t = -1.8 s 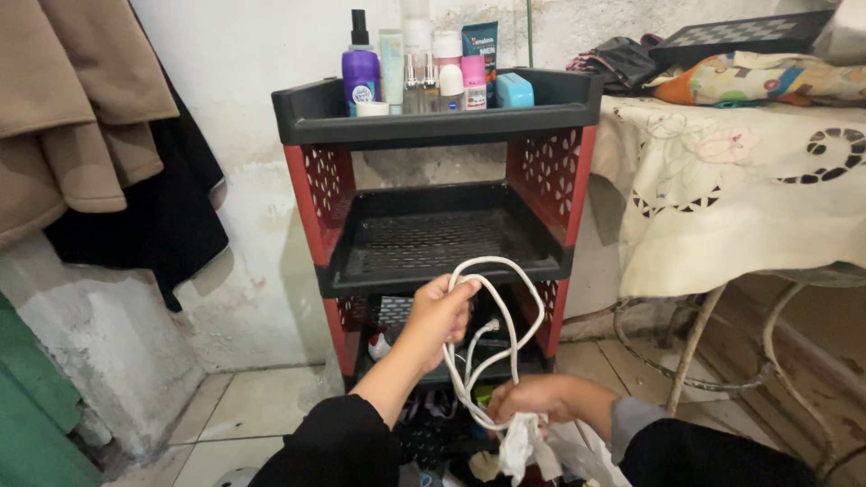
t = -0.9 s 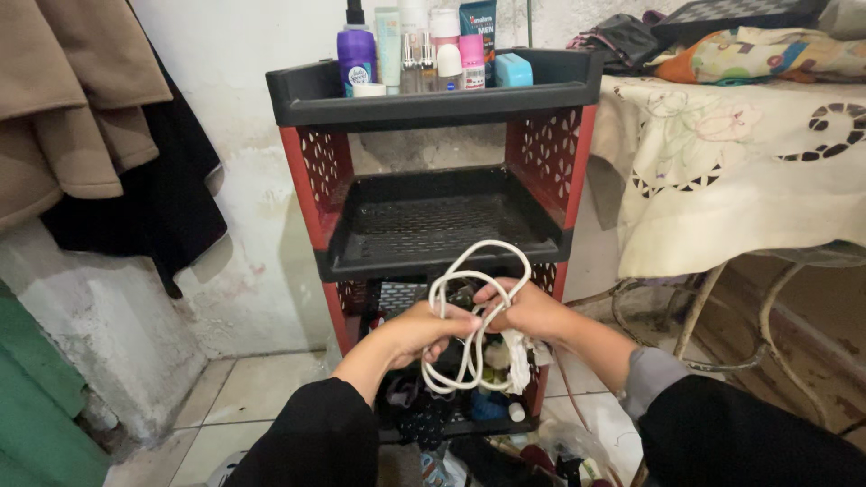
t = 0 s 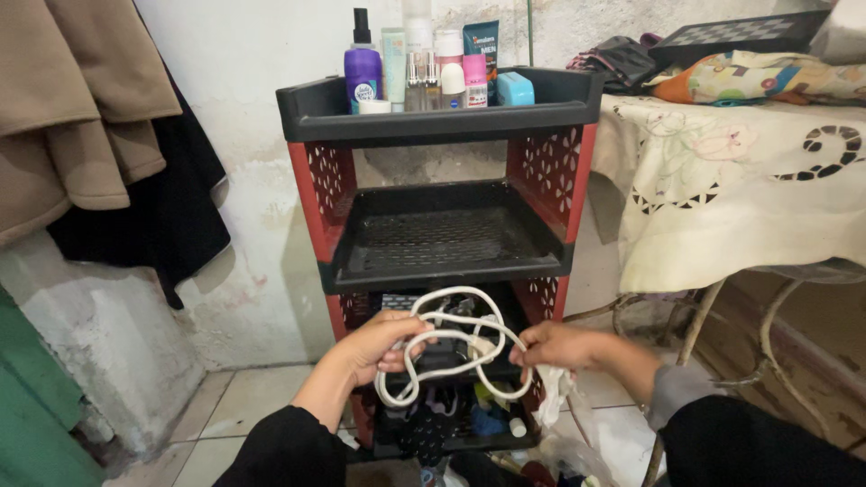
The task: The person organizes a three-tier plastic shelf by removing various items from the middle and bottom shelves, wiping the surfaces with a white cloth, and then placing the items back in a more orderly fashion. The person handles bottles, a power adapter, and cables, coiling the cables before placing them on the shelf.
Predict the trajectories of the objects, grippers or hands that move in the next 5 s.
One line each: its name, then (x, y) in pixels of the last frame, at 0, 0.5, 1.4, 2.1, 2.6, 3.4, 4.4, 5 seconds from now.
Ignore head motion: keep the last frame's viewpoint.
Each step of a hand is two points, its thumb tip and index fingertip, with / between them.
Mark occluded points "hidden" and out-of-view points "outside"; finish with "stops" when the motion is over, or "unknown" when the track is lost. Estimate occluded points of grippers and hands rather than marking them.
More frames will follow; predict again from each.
white power cable with plug: (453, 342) (461, 348) (443, 326) (426, 357) (418, 376) (497, 430) (506, 365) (501, 363)
crumpled white wiping cloth: (552, 394) (536, 407) (541, 369) (555, 364) (510, 397) (556, 441) (558, 388) (520, 353)
left hand: (426, 323)/(429, 336) (445, 322)/(455, 336) (416, 304)/(428, 313) (412, 322)/(416, 343) (432, 352)/(435, 374) outside/(487, 484) (484, 348)/(493, 351) (504, 328)/(513, 338)
right hand: (520, 367)/(518, 366) (497, 374)/(488, 350) (510, 324)/(494, 313) (508, 334)/(514, 338) (467, 383)/(470, 361) (521, 408)/(532, 415) (529, 342)/(513, 351) (513, 300)/(513, 313)

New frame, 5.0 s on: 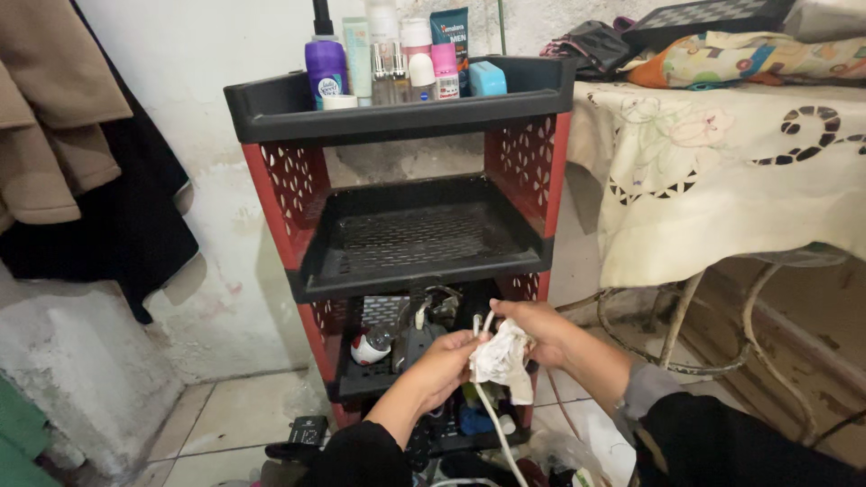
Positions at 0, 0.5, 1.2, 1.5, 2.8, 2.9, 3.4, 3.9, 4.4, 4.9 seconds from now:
white power cable with plug: (483, 372) (482, 356) (486, 349) (490, 345) (491, 360) (490, 361) (490, 361) (474, 348) (466, 349) (477, 356)
crumpled white wiping cloth: (502, 360) (566, 469) (558, 419) (558, 396) (556, 366) (554, 365) (541, 363) (546, 375) (572, 381) (536, 357)
left hand: (485, 335)/(494, 345) (459, 310)/(470, 321) (460, 303)/(469, 316) (458, 302)/(464, 316) (486, 304)/(488, 328) (487, 306)/(492, 328) (511, 344)/(498, 336) (485, 326)/(476, 318) (486, 319)/(471, 324) (480, 301)/(495, 331)
right hand: (494, 304)/(494, 318) (529, 486)/(494, 484) (526, 376)/(525, 388) (535, 359)/(540, 377) (522, 340)/(527, 347) (525, 339)/(527, 346) (518, 338)/(519, 343) (518, 345)/(512, 348) (536, 360)/(535, 371) (492, 317)/(503, 331)

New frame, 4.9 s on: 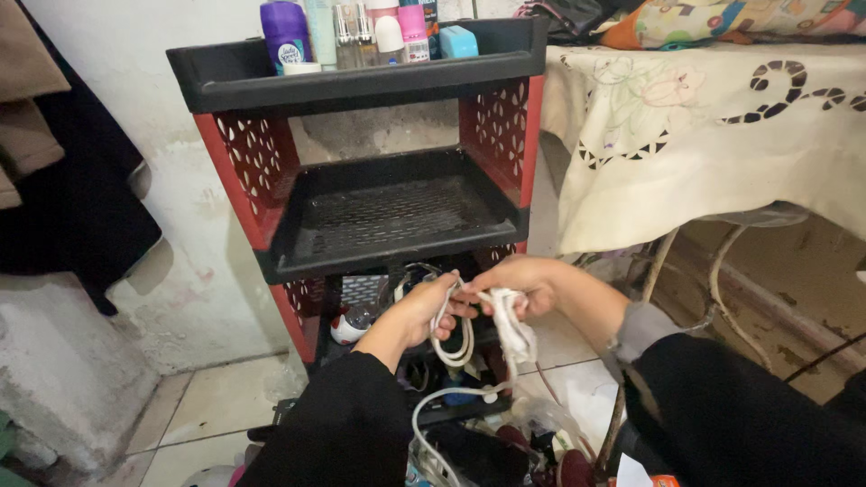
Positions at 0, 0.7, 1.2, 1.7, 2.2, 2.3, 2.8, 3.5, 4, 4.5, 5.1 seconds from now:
crumpled white wiping cloth: (511, 325) (529, 380) (527, 393) (542, 391) (551, 373) (528, 356) (484, 311) (488, 321) (502, 368) (526, 420) (521, 421)
left hand: (455, 273)/(471, 302) (455, 272)/(450, 282) (452, 275)/(454, 287) (448, 270)/(444, 285) (449, 274)/(445, 288) (452, 276)/(447, 291) (463, 266)/(463, 297) (459, 258)/(466, 294) (462, 266)/(466, 287) (451, 259)/(457, 276) (444, 266)/(448, 281)
right hand: (467, 288)/(478, 301) (481, 382)/(473, 371) (485, 367)/(498, 376) (521, 371)/(521, 368) (518, 347)/(517, 350) (500, 328)/(500, 330) (474, 271)/(473, 281) (470, 269)/(474, 276) (466, 344)/(456, 337) (480, 401)/(465, 385) (490, 394)/(485, 403)

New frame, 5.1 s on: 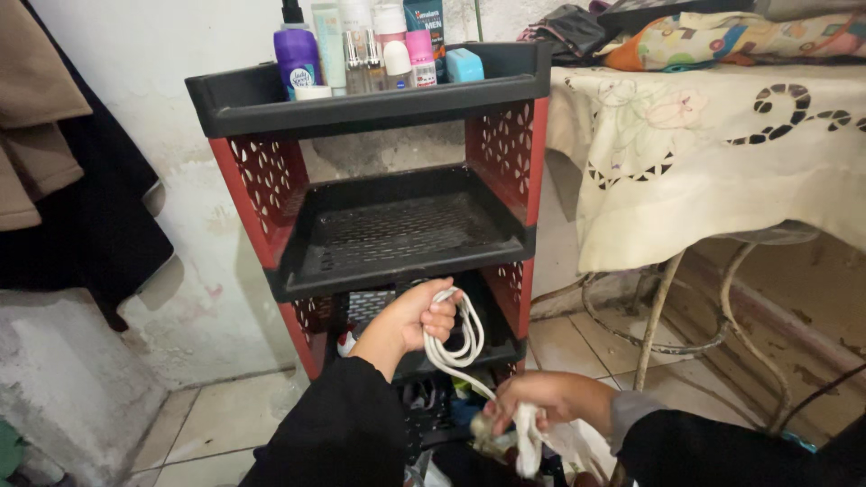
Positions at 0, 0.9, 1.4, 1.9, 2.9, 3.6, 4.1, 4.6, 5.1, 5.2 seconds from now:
white power cable with plug: (456, 331) (443, 332) (446, 329) (443, 330) (445, 350) (441, 351) (445, 343) (444, 331) (452, 334) (450, 334)
crumpled white wiping cloth: (528, 438) (486, 350) (492, 321) (491, 326) (478, 332) (468, 323) hidden hidden hidden hidden
left hand: (450, 281)/(454, 297) (438, 287)/(441, 304) (439, 287)/(441, 306) (422, 291)/(426, 309) (450, 306)/(458, 332) (444, 324)/(462, 346) (438, 334)/(445, 314) (427, 297)/(421, 288) (457, 315)/(456, 324) (449, 303)/(459, 319)
right hand: (496, 411)/(491, 420) (498, 326)/(504, 302) (498, 291)/(497, 265) (489, 296)/(478, 282) (463, 310)/(459, 300) (464, 333)/(445, 309) (456, 319)/(444, 305) (458, 314)/(449, 306) (461, 306)/(454, 284) (461, 307)/(452, 286)

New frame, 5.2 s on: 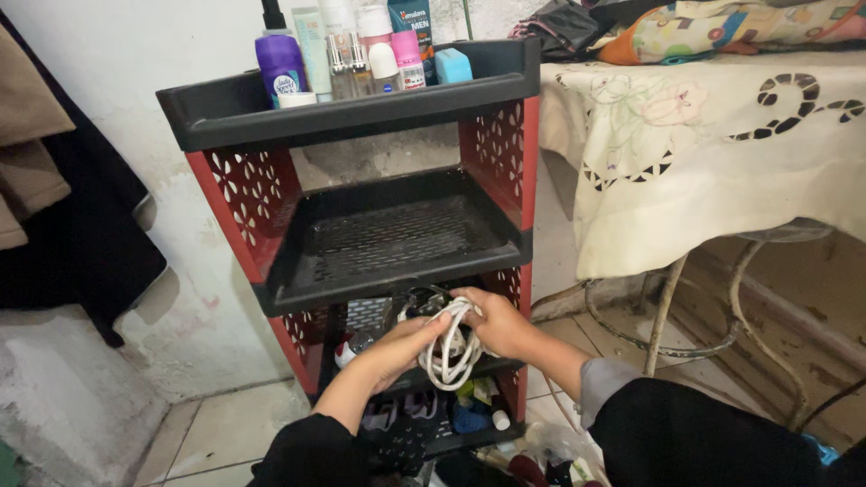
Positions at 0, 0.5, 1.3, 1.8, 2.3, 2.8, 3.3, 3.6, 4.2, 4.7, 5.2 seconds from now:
white power cable with plug: (451, 345) (449, 351) (452, 349) (465, 350) (470, 347) (462, 348) (459, 332) (458, 327) (462, 328) (468, 350) (451, 387)
crumpled white wiping cloth: hidden hidden hidden (498, 363) (522, 357) (497, 351) (497, 351) (495, 346) (504, 347) (526, 374) (530, 419)
small black appliance: hidden hidden hidden hidden (489, 339) (478, 336) (471, 330) (472, 327) (473, 325) (477, 351) (460, 399)
left hand: (447, 314)/(460, 329) (445, 356)/(451, 339) (448, 327)/(462, 339) (445, 367)/(451, 357) (453, 350)/(459, 347) (448, 346)/(460, 339) (447, 314)/(448, 308) (457, 313)/(460, 309) (455, 313)/(467, 303) (463, 330)/(479, 316) (440, 361)/(465, 344)
right hand: (461, 316)/(452, 293) (464, 322)/(452, 294) (480, 336)/(451, 291) (477, 350)/(467, 313) (479, 296)/(483, 304) (458, 309)/(471, 313) (459, 306)/(455, 314) (463, 302)/(456, 309) (466, 294)/(457, 298) (468, 309)/(462, 316) (450, 334)/(448, 345)

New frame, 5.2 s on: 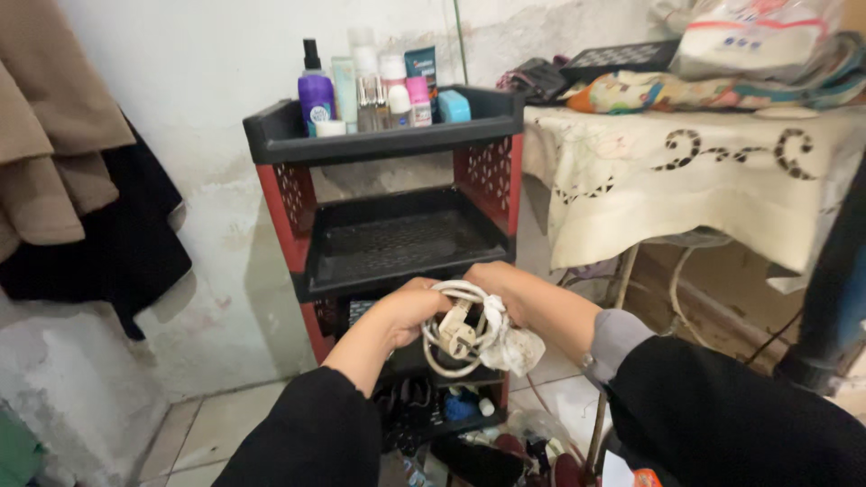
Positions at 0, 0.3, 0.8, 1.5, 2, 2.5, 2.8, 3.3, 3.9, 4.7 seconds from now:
white power cable with plug: (461, 329) (453, 300) (456, 250) (450, 205) (442, 212) (448, 225) (455, 227) (455, 228) (456, 220) (453, 218)
crumpled white wiping cloth: (514, 346) (514, 316) (522, 261) (507, 212) (486, 216) (486, 226) (489, 226) (489, 214) (515, 222) (507, 222)
small black appliance: (468, 335) (458, 312) (455, 269) (456, 206) (442, 197) (449, 211) (459, 213) (464, 206) stops
left hand: (455, 311)/(470, 301) (446, 281)/(460, 274) (448, 230)/(463, 226) (440, 182)/(454, 172) (441, 191)/(448, 181) (442, 209)/(442, 195) (449, 209)/(454, 200) (447, 212)/(434, 224) (444, 239)/(443, 225) (454, 238)/(437, 200)
right hand: (461, 294)/(460, 300) (454, 261)/(457, 268) (452, 206)/(450, 215) (441, 161)/(444, 168) (439, 175)/(436, 181) (441, 188)/(440, 195) (442, 191)/(450, 199) (429, 175)/(447, 183) (472, 233)/(458, 184) (472, 234)/(453, 172)

